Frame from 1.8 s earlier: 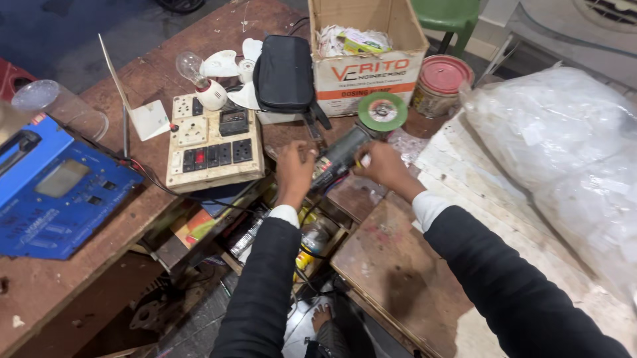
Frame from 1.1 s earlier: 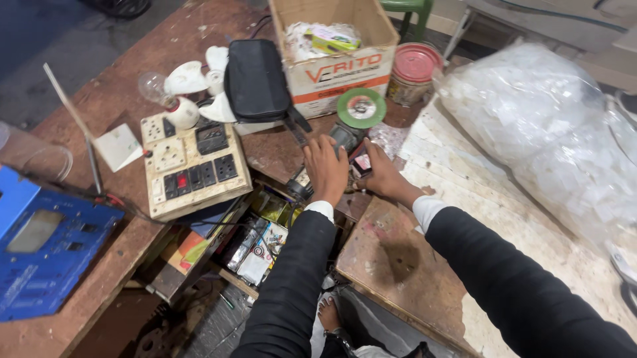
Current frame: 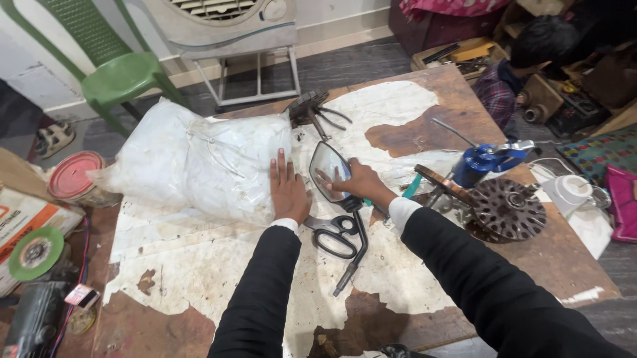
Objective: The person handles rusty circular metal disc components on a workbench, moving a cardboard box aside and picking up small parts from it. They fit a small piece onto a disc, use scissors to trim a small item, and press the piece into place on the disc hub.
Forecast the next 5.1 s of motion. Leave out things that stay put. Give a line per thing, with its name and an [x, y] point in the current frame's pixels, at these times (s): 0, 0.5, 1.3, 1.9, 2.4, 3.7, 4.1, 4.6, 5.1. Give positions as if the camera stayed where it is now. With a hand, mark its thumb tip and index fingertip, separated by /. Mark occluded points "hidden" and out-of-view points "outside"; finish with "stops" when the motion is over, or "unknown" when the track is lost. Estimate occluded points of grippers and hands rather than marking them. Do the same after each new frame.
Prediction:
motorcycle side mirror: [331, 174] [297, 121] outside outside outside stops
slotted metal disc with shaft: [308, 105] [308, 105] [308, 105] [308, 105] [308, 105] [308, 105] [309, 108] [331, 142] [290, 246]
left hand: [316, 188]/[299, 170] [291, 126]/[292, 124] outside [11, 302]/outside [23, 264]/outside [323, 159]/[311, 146] [304, 155]/[295, 138] [306, 152]/[305, 141] [292, 185]/[297, 177]
right hand: [333, 187]/[351, 165] [314, 135]/[315, 121] outside/[23, 286] [5, 304]/outside [66, 264]/[30, 246] [336, 153]/[336, 138] [313, 128]/[316, 127] [354, 147]/[362, 146] [298, 228]/[284, 212]

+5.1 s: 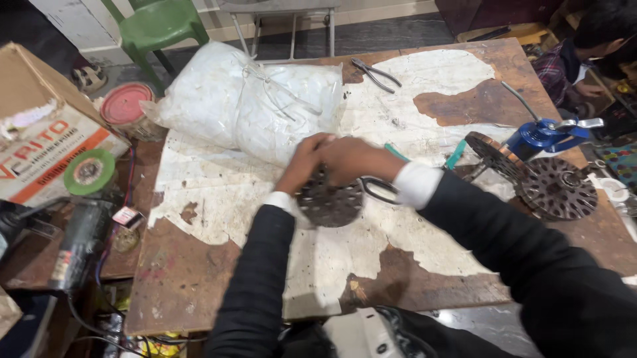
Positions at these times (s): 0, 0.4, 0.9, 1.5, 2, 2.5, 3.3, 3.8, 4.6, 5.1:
slotted metal disc with shaft: [329, 197] [298, 214] [287, 204] stops
rusty copper-edged disc with shaft: [495, 156] [495, 156] [495, 156] [495, 156] [495, 156] [495, 156] [495, 156] [495, 156] [481, 144] [394, 156]
teal-handled wire stripper: [433, 164] [433, 164] [431, 166] [353, 126] [124, 185] [47, 235] [72, 246] [68, 253] stops
left hand: [332, 141]/[336, 135] [305, 156]/[322, 170] [373, 181]/[372, 167] [327, 117]/[298, 101] [118, 158]/[136, 156] [16, 240]/[29, 231] [75, 213]/[53, 229] [37, 211]/[2, 215] [375, 157]/[370, 142] [312, 141]/[300, 123]
right hand: [333, 184]/[320, 168] [300, 207]/[293, 194] [417, 172]/[434, 147] [351, 132]/[360, 131] [199, 202]/[187, 171] [231, 230]/[223, 214] [239, 222]/[238, 205] [246, 219]/[238, 202] [460, 146]/[483, 123] [399, 143]/[398, 130]

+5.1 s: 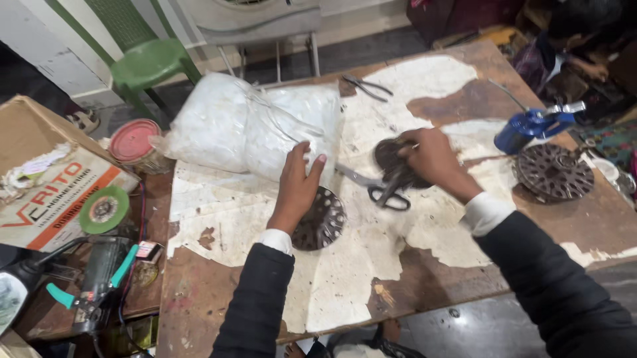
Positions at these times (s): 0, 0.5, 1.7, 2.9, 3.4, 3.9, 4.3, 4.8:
rusty copper-edged disc with shaft: [403, 162] [321, 197] hidden [330, 194] stops
slotted metal disc with bearing: [554, 173] [554, 173] [539, 178] [391, 208] stops
blue oil can: [524, 131] [524, 131] [524, 131] [524, 131] [521, 134] [484, 125] [423, 115] [382, 129]
left hand: [323, 156]/[309, 140] [330, 187]/[319, 168] [341, 170]/[339, 169] [343, 169]/[336, 167] [408, 184]/[400, 180] [402, 176]/[413, 158] [299, 145]/[296, 147] [302, 172]/[287, 169]
right hand: [405, 150]/[402, 138] [333, 196]/[327, 177] [542, 130]/[545, 147] [389, 163]/[391, 183] [512, 94]/[541, 78] [483, 85]/[480, 90] [411, 89]/[413, 87] [363, 117]/[364, 114]

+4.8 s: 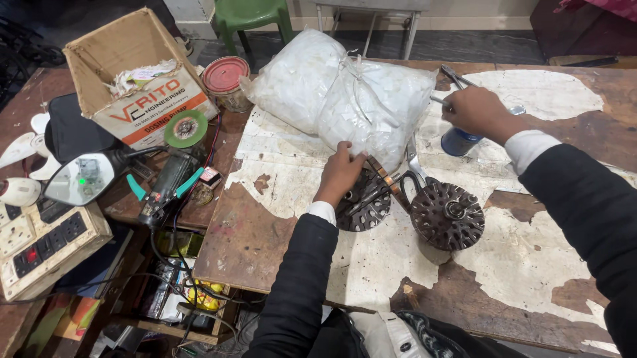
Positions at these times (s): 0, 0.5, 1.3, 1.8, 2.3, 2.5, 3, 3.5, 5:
open Verito cardboard box: [137, 82] [137, 82] [137, 82] [137, 82] [137, 82] [148, 76] [156, 78] [100, 28] [556, 77]
left hand: [365, 153]/[349, 146] [279, 126]/[282, 130] outside outside [67, 140]/[84, 141] [112, 104]/[121, 118] [136, 112]/[137, 114] [69, 69]/[70, 69] outside/[440, 2]
right hand: [446, 117]/[448, 114] [381, 140]/[363, 89] [40, 252]/outside [3, 262]/outside [167, 102]/[163, 70] [196, 71]/[215, 58] [216, 70]/[218, 69] [189, 9]/[177, 4] outside

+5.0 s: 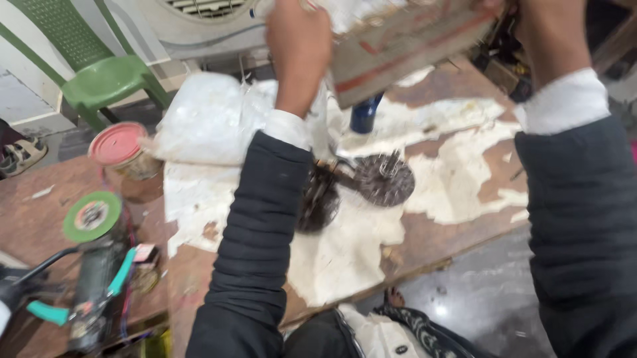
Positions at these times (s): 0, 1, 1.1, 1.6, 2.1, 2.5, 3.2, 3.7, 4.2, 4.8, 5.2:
slotted metal disc with shaft: [317, 202] [317, 202] [317, 202] [317, 202] [317, 202] [306, 197] [297, 196] [298, 214] [281, 201] [278, 201] [253, 209]
rusty copper-edged disc with shaft: [336, 175] [336, 175] [336, 175] [336, 175] [336, 175] [336, 175] [336, 175] [336, 175] [336, 175] [331, 225] [329, 192]
open Verito cardboard box: [408, 40] [434, 80] [435, 79] [445, 80] stops
left hand: [313, 6]/[305, 11] [406, 100]/[398, 106] [409, 95]/[401, 105] [413, 95]/[392, 87] [347, 159]/[345, 157] [301, 183]/[299, 173] [294, 178]/[292, 182] [286, 177]/[292, 200] [282, 167]/[284, 182] [264, 171]/[273, 192] [213, 187]/[223, 199]
right hand: outside [506, 86]/[494, 76] [506, 82]/[495, 73] [451, 118]/[486, 102] [420, 197]/[430, 178] [423, 185]/[433, 172] [409, 186]/[417, 160] [411, 186]/[418, 162] [364, 220]/[376, 177] [326, 261]/[333, 199] [348, 195]/[339, 183]

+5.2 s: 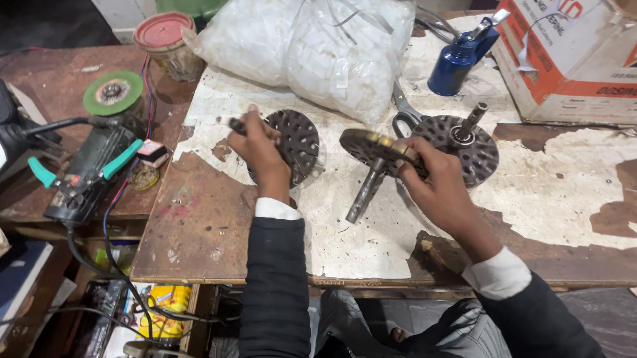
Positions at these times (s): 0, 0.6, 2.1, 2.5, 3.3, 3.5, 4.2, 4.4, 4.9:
slotted metal disc with shaft: [286, 147] [279, 138] [301, 113] [304, 120] [295, 119] [295, 117] [285, 118] [266, 122] [262, 115]
rusty copper-edged disc with shaft: [381, 151] [388, 127] [380, 139] stops
left hand: [251, 109]/[256, 126] [226, 131]/[238, 153] [232, 129]/[259, 125] [232, 124]/[261, 126] [240, 122]/[258, 117] [253, 118]/[261, 110] [269, 118]/[273, 116] [257, 126]/[264, 119] [252, 122]/[262, 113]
right hand: [403, 163]/[397, 145] [399, 114]/[412, 102] [312, 183]/[316, 123] [317, 172]/[311, 130] [315, 172]/[305, 138] [315, 174]/[304, 134] [362, 114]/[391, 76] [359, 119]/[373, 86] [366, 130]/[358, 107]

